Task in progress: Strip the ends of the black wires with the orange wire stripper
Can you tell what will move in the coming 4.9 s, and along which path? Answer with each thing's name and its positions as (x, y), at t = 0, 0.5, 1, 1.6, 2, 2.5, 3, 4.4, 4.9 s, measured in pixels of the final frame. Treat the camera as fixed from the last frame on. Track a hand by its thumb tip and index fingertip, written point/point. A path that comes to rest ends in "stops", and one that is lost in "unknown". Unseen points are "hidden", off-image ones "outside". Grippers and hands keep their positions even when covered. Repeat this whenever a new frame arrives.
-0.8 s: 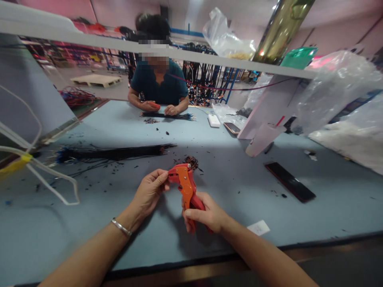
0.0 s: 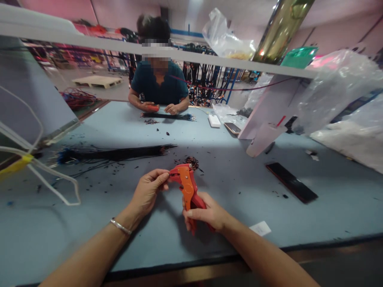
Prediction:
orange and red wire stripper: (189, 190) (189, 188) (188, 189) (189, 189) (189, 189) (188, 189) (188, 189) (183, 191) (195, 181)
single black wire: (170, 175) (170, 175) (170, 176) (170, 174) (170, 174) (170, 175) (170, 174) (165, 175) (163, 169)
right hand: (184, 216)/(186, 209) (186, 211)/(189, 207) (185, 214)/(187, 209) (188, 215)/(186, 208) (188, 213)/(186, 207) (188, 213)/(187, 208) (187, 213)/(186, 208) (178, 213)/(183, 212) (190, 204)/(188, 200)

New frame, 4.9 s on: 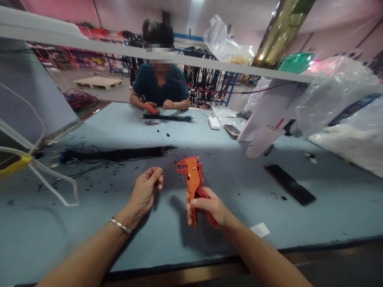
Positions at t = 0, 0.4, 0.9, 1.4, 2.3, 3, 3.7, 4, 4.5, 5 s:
orange and red wire stripper: (194, 182) (186, 190) (188, 187) (186, 189) (189, 186) (189, 188) (191, 185) (189, 187) stops
single black wire: (163, 170) (167, 171) (168, 173) (169, 174) (170, 175) stops
left hand: (165, 169)/(162, 174) (167, 170)/(165, 173) (170, 172)/(168, 171) (169, 173)/(167, 168) (170, 174)/(171, 171) (170, 174)/(170, 170) (170, 173)/(169, 169) (173, 175)/(172, 174) stops
right hand: (189, 204)/(188, 201) (186, 215)/(182, 209) (187, 211)/(182, 205) (185, 214)/(181, 207) (188, 208)/(182, 202) (189, 212)/(182, 206) (190, 206)/(184, 200) (190, 210)/(183, 203) (191, 210)/(183, 204) (191, 213)/(182, 208)

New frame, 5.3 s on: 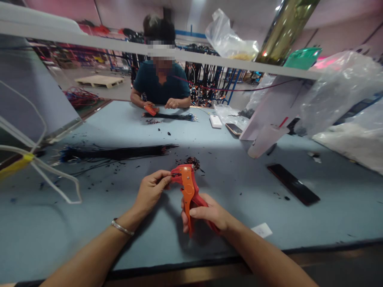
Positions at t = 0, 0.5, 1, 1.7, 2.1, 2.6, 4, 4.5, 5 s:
orange and red wire stripper: (189, 190) (190, 189) (190, 190) (189, 190) (192, 185) (196, 181) (181, 192) (183, 190) (182, 188)
left hand: (173, 176)/(174, 177) (171, 176)/(172, 177) (171, 177)/(172, 178) (169, 176)/(171, 178) (171, 175)/(172, 178) (170, 173)/(170, 176) (179, 187)/(179, 188) (183, 186)/(177, 195) (181, 183)/(177, 192)
right hand: (189, 214)/(184, 208) (188, 213)/(186, 210) (186, 214)/(187, 213) (181, 212)/(187, 212) (187, 206)/(192, 210) (195, 199)/(190, 193) (189, 205)/(187, 189) (190, 203)/(188, 187) (190, 201)/(188, 187)

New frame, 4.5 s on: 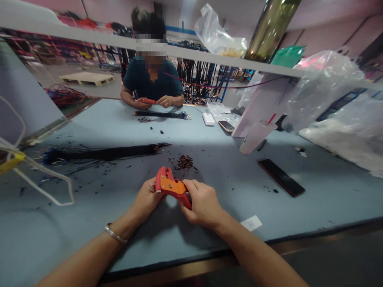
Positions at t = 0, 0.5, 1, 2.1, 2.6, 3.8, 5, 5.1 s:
orange and red wire stripper: (176, 189) (175, 187) (174, 187) (177, 179) (193, 174) (185, 183) stops
left hand: (174, 184)/(169, 194) (172, 182)/(169, 191) (173, 183)/(167, 193) (173, 176)/(168, 185) (164, 170)/(164, 170) (166, 174)/(166, 174) (166, 175)/(166, 176) (167, 175)/(166, 177)
right hand: (183, 202)/(181, 186) (183, 199)/(181, 185) (184, 200)/(181, 187) (185, 192)/(185, 187) (193, 192)/(185, 187) (185, 201)/(181, 199) (181, 205)/(184, 206) (180, 204)/(185, 205)

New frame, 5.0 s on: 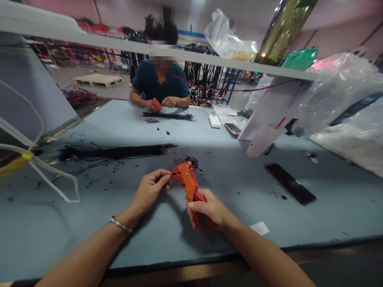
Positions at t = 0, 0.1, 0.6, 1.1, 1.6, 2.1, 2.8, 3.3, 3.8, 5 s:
single black wire: (172, 175) (172, 175) (170, 172) (170, 173) (171, 173) (170, 174) (171, 173) (165, 169) (169, 171) (173, 176)
left hand: (173, 175)/(172, 177) (173, 175)/(172, 177) (172, 172)/(171, 175) (171, 172)/(170, 181) (173, 173)/(170, 181) (171, 173)/(169, 183) (171, 173)/(169, 183) (165, 169)/(166, 172) (168, 172)/(168, 175) (172, 175)/(170, 180)
right hand: (187, 206)/(190, 207) (186, 205)/(191, 206) (194, 199)/(189, 195) (191, 209)/(185, 204) (188, 206)/(189, 206) (187, 208)/(189, 208) (188, 204)/(193, 206) (194, 203)/(188, 200) (188, 204)/(188, 197) (192, 204)/(185, 194)

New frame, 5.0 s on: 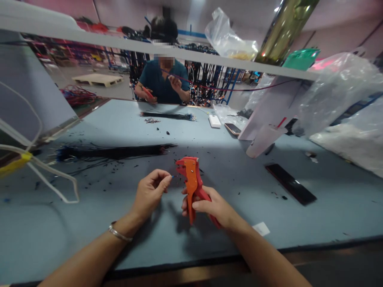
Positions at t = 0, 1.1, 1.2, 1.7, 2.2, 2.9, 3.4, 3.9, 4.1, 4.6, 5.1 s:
orange and red wire stripper: (193, 183) (186, 190) (185, 190) (186, 189) (186, 188) (191, 181) (205, 173) (206, 173) (204, 174) stops
single black wire: (172, 176) (177, 186) (177, 187) (179, 188) (179, 187) (176, 179) (166, 170) (154, 165) (131, 158) hidden hidden
left hand: (171, 176)/(170, 181) (176, 186)/(174, 193) (175, 186)/(173, 194) (177, 188)/(176, 194) (177, 187)/(177, 192) (173, 180)/(173, 184) (167, 169)/(167, 177) (155, 165)/(153, 165) (129, 160)/(131, 158) (85, 158)/(74, 154) (110, 161)/(110, 163)
right hand: (192, 205)/(185, 195) (186, 214)/(184, 205) (185, 215)/(183, 206) (186, 211)/(185, 205) (183, 207)/(185, 205) (188, 196)/(186, 194) (207, 181)/(198, 177) (207, 181)/(200, 176) (207, 182)/(199, 177) (206, 182)/(199, 178) (204, 184)/(197, 180)

